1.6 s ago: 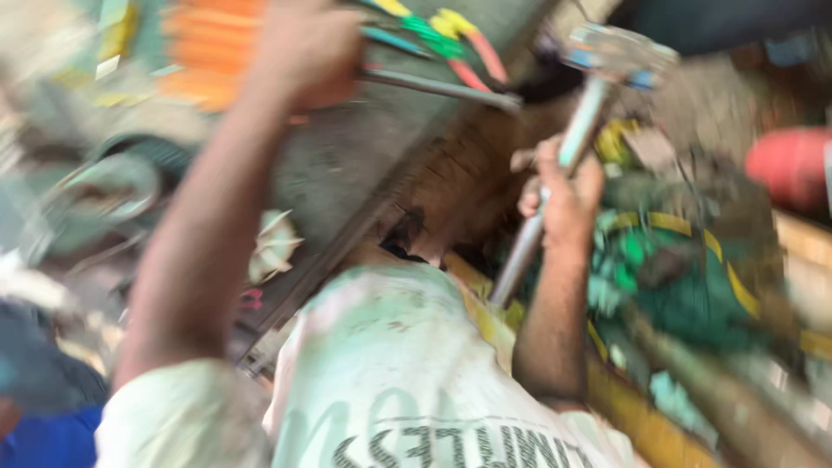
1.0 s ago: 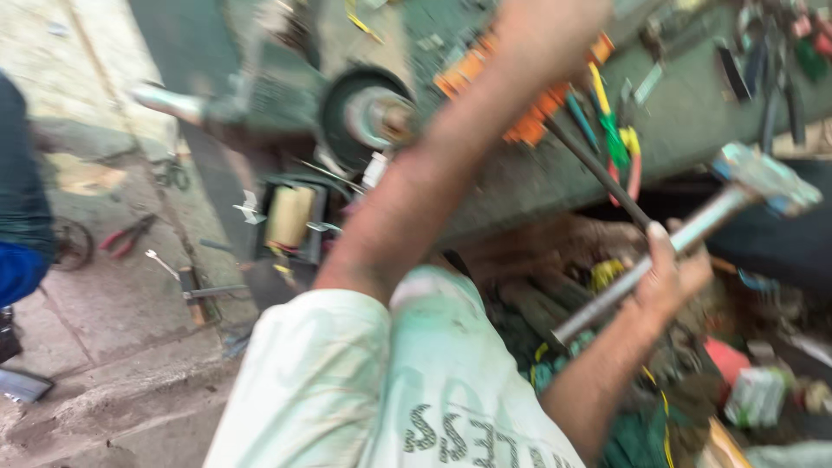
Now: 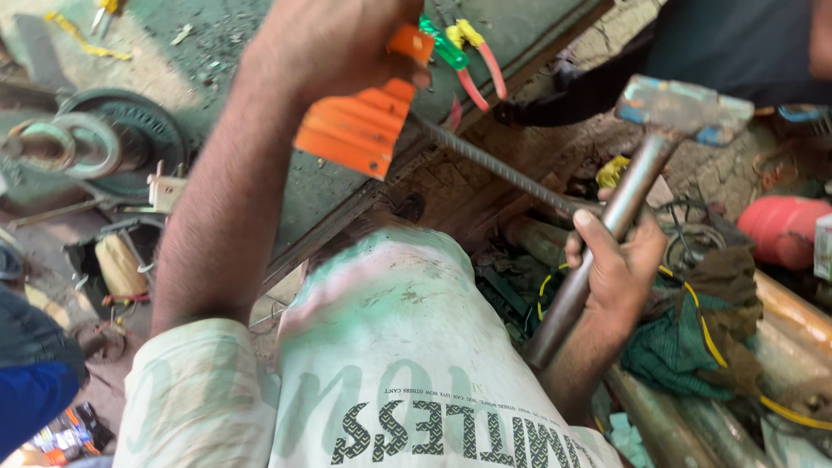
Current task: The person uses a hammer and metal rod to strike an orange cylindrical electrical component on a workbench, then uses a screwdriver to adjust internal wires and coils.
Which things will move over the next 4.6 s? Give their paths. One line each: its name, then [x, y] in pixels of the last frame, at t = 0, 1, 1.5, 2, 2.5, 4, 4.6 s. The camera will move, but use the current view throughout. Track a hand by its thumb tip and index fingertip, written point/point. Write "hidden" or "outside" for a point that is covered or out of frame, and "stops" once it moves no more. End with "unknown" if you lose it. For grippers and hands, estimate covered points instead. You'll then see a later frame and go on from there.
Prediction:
orange finned motor housing: hidden [424, 76] [365, 95] [337, 80] [312, 59] [285, 64] [250, 50]
steel-handled hammer: [633, 189] [684, 209] [618, 236] [611, 372] [515, 316] [623, 368] [520, 303]
ribbed metal rod: [494, 166] [592, 180] [520, 195] [480, 176] [468, 156] [456, 167] [427, 166]
right hand: [579, 213]/[604, 193] [643, 212]/[664, 206] [611, 244]/[612, 251] [587, 367]/[596, 365] [490, 345]/[504, 325] [582, 373]/[596, 364] [493, 327]/[503, 309]

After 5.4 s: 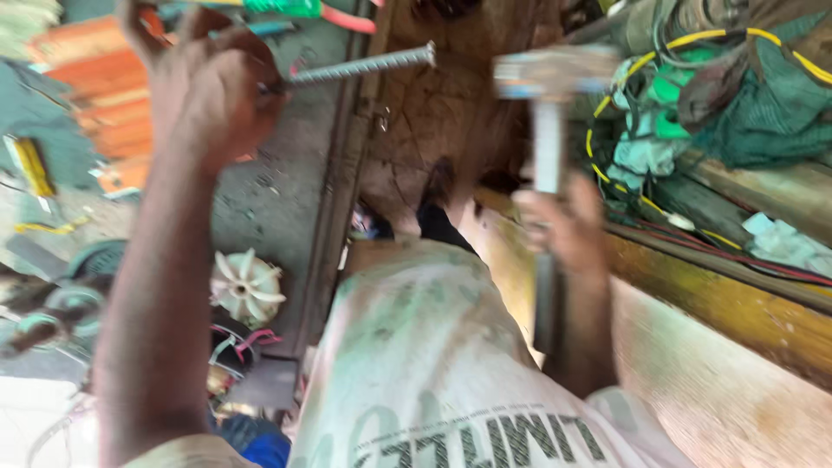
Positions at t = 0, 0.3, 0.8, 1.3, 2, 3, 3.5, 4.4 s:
orange finned motor housing: [114, 104] [120, 103] [113, 122] [163, 65] [144, 69] [253, 106] [226, 109] [213, 119]
steel-handled hammer: [549, 162] [747, 188] [506, 101] outside outside [564, 5] [561, 71] [577, 169]
ribbed metal rod: [341, 72] [345, 72] [316, 56] [363, 26] [308, 37] [437, 64] [430, 82] [427, 78]
left hand: [274, 98]/[274, 92] [260, 98]/[264, 91] [240, 71]/[243, 65] [264, 30]/[271, 35] [217, 101]/[56, 8] [385, 113]/[374, 82] [367, 117]/[357, 97] [361, 103]/[344, 100]
right hand: [532, 199]/[542, 179] [756, 149]/[757, 148] [477, 138]/[491, 120] outside outside [541, 32]/[536, 25] [545, 93]/[541, 80] [564, 208]/[559, 181]

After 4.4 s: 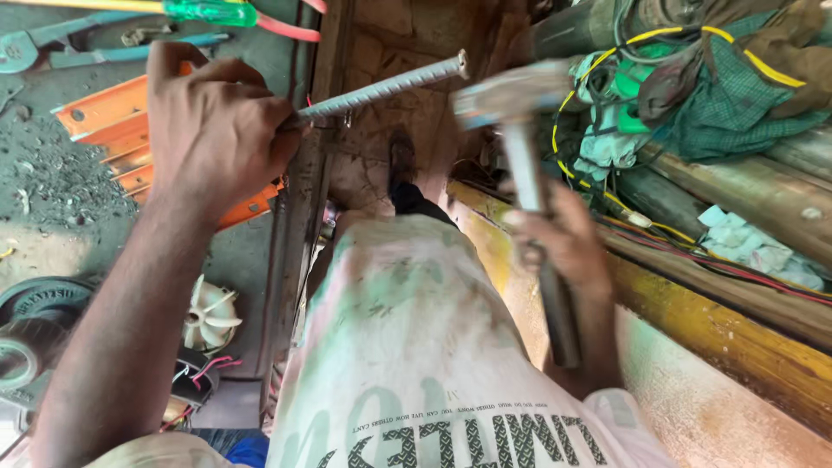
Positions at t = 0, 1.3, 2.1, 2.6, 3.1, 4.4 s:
orange finned motor housing: [137, 149] [115, 146] [100, 145] [102, 142] [83, 151] [174, 129]
steel-handled hammer: [526, 182] [654, 167] [624, 168] [668, 137] [691, 146] [451, 27]
ribbed metal rod: [370, 94] [346, 102] [337, 87] [336, 92] [304, 101] [312, 92]
left hand: [302, 121]/[283, 119] [294, 125]/[270, 124] [284, 121]/[266, 108] [282, 118]/[262, 118] [248, 121]/[245, 121] [282, 90]/[265, 116]
right hand: [514, 221]/[510, 192] [617, 208]/[624, 182] [587, 202]/[598, 174] [646, 140]/[631, 142] [638, 166]/[658, 140] [448, 65]/[462, 16]

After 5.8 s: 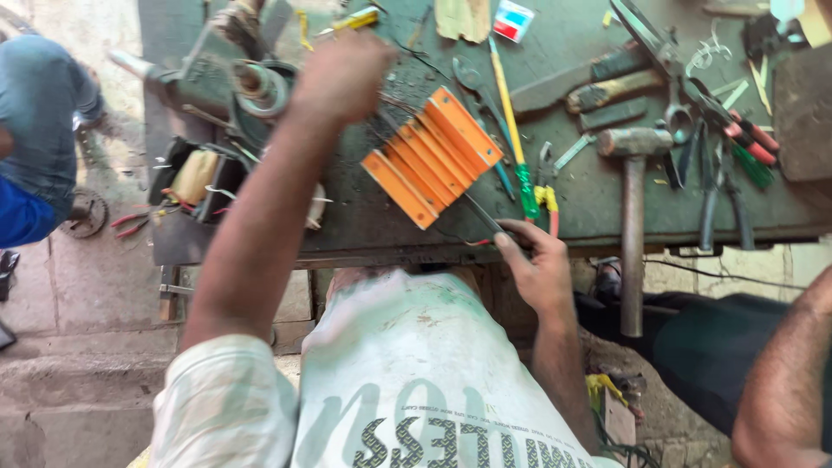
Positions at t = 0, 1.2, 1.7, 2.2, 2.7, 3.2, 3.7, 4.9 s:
orange finned motor housing: [432, 156] [432, 156] [432, 156] [432, 156] [441, 159] [469, 217] [445, 183] [449, 188]
ribbed metal rod: [474, 211] [501, 227] [548, 293] [631, 214] [574, 168] stops
long green-handled yellow screwdriver: [515, 143] [515, 143] [515, 143] [515, 143] [515, 143] [515, 143] [515, 143] [617, 238]
right hand: [498, 238]/[498, 223] [538, 264]/[540, 244] [595, 351]/[601, 330] [642, 291]/[657, 282] [622, 228]/[645, 210] [618, 262]/[635, 243] [558, 236]/[574, 212] [709, 293]/[724, 274]

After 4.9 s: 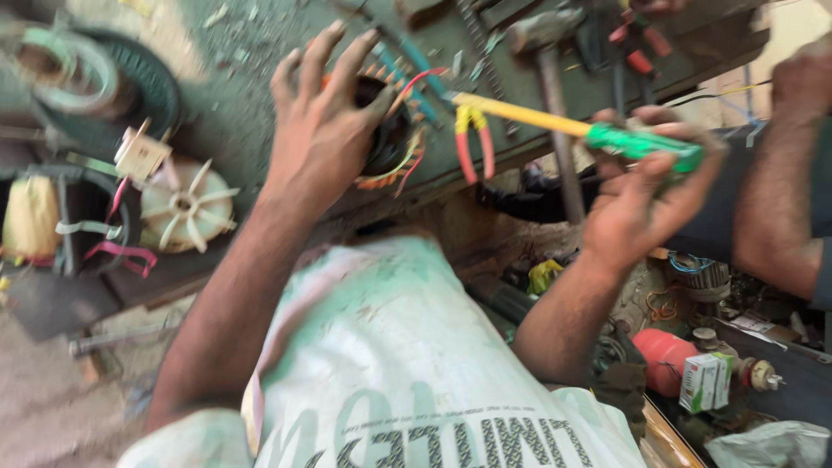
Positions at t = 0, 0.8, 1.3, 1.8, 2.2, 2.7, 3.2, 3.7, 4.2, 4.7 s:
long green-handled yellow screwdriver: [572, 127] [572, 124] [573, 125] [631, 149] [572, 158] [575, 161] [569, 171] [649, 174] [661, 108] [601, 107]
left hand: [362, 123]/[386, 96] [368, 119]/[399, 100] [380, 123]/[398, 102] [336, 183]/[365, 162] [359, 123]/[367, 77] [367, 127]/[375, 57] [357, 128]/[370, 66] [363, 209]/[390, 183] [365, 176]/[363, 160] [339, 137]/[317, 51]
right hand: [661, 158]/[664, 135] [666, 148]/[657, 118] [670, 143]/[661, 117] [697, 167]/[757, 144] [622, 167]/[688, 149] [622, 166]/[693, 155] [609, 186]/[698, 169] [755, 201]/[780, 160] [810, 145]/[764, 115] [719, 129]/[686, 90]

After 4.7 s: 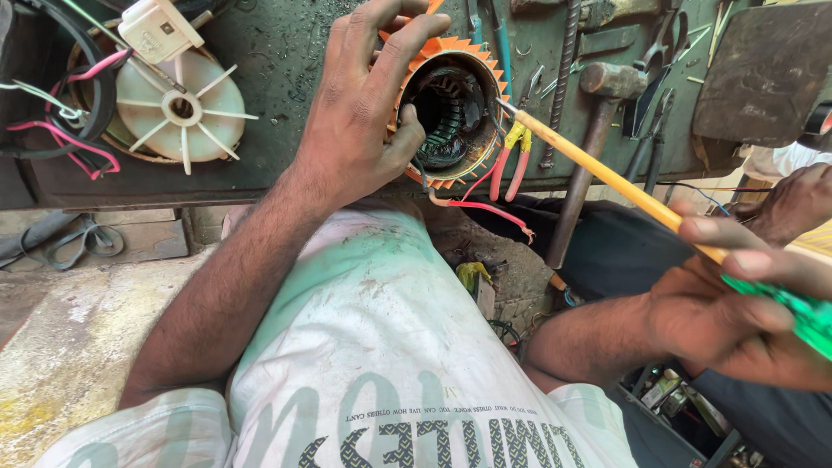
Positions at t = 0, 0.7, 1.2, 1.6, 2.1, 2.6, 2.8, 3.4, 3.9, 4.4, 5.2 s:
long green-handled yellow screwdriver: [682, 227] [619, 213] [620, 212] [646, 201] [678, 180] [637, 184] [637, 209] [613, 226] [615, 210] [593, 216] [613, 201]
left hand: [398, 114]/[439, 20] [445, 179]/[444, 26] [439, 174]/[445, 25] [439, 173]/[445, 25] [437, 173]/[443, 24] [434, 172]/[437, 21] [429, 159]/[440, 27] [436, 146]/[432, 27] stops
right hand: [779, 304]/[758, 249] [662, 295]/[671, 232] [674, 287]/[675, 234] [736, 247]/[747, 201] [760, 211]/[794, 199] [705, 225]/[767, 230] [698, 251]/[756, 260] [658, 274]/[714, 273] [659, 258]/[721, 249] [618, 261]/[703, 260] [654, 250]/[737, 249]

